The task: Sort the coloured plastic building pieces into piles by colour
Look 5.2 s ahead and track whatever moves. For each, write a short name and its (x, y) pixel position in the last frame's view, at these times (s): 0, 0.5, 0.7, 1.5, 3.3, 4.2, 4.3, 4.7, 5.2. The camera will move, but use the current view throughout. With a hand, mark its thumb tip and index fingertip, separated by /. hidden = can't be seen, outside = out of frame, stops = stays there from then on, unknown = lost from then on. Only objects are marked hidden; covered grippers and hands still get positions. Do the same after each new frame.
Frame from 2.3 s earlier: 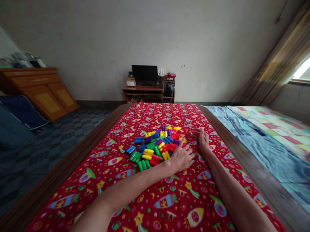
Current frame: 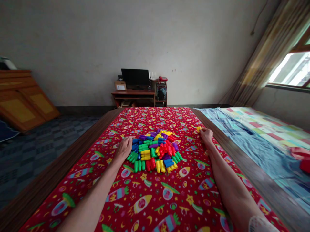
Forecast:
yellow building piece: hidden (162, 133) (170, 134) (201, 134) hidden hidden hidden hidden hidden
yellow building piece: (158, 150) (158, 150) (158, 150) (158, 150) (158, 150) hidden hidden hidden (165, 153)

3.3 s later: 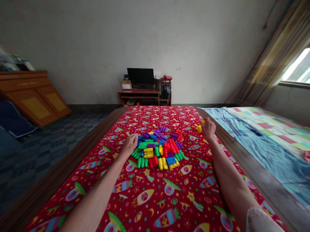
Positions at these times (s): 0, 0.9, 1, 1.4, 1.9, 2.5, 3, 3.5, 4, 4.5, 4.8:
yellow building piece: (161, 150) hidden hidden hidden (167, 151) (203, 128) hidden hidden hidden hidden hidden
yellow three-tube building piece: (149, 153) (149, 153) (149, 153) (149, 153) (149, 153) (146, 157) (154, 141) (195, 122) (201, 125) hidden hidden
yellow building piece: hidden hidden hidden (158, 147) (158, 147) (158, 147) (158, 147) (159, 147) (159, 147) (158, 145) (164, 136)
left hand: (137, 136)/(141, 138) (138, 136)/(141, 138) (138, 136)/(141, 138) (138, 136)/(141, 138) (138, 136)/(141, 138) (146, 151)/(143, 149) (155, 146)/(155, 141) (161, 150)/(163, 148) (160, 149)/(159, 148) (159, 145)/(159, 140) (161, 145)/(161, 138)

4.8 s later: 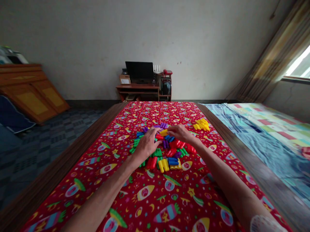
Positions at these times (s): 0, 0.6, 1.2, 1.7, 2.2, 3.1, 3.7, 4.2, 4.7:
yellow building piece: (164, 133) (206, 122) hidden hidden hidden hidden hidden hidden hidden
yellow two-tube building piece: (164, 166) (165, 150) (161, 135) (211, 119) hidden hidden hidden hidden hidden
blue two-tube building piece: (173, 161) (173, 161) (173, 161) (177, 165) (168, 148) hidden hidden hidden hidden
yellow three-tube building piece: (176, 166) (176, 166) (176, 166) (176, 166) (176, 166) (176, 166) (163, 139) hidden hidden
yellow building piece: hidden hidden hidden hidden hidden hidden hidden (181, 131) (183, 125)
left hand: (161, 141)/(162, 134) (166, 154)/(167, 148) (165, 137)/(160, 135) (177, 170)/(183, 161) (167, 150)/(172, 148) (164, 147)/(167, 143) (159, 133)/(158, 131) (152, 128)/(151, 131) (151, 128)/(150, 132)
right hand: (169, 133)/(168, 136) (204, 122)/(206, 123) (162, 138)/(160, 139) (210, 121)/(211, 119) (211, 119)/(211, 121) (171, 139)/(172, 141) (165, 140)/(168, 143) (187, 123)/(186, 128) (185, 126)/(182, 126)

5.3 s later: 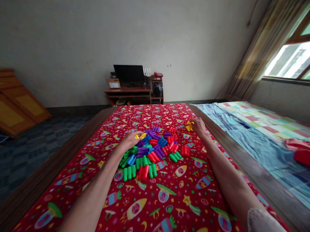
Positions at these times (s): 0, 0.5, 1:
yellow building piece: (141, 136) (143, 134) (164, 125)
left hand: (142, 139)/(144, 135) (142, 136)/(143, 135) (155, 130)/(154, 130)
right hand: (192, 123)/(189, 123) (174, 122)/(171, 125) (167, 126)/(167, 128)

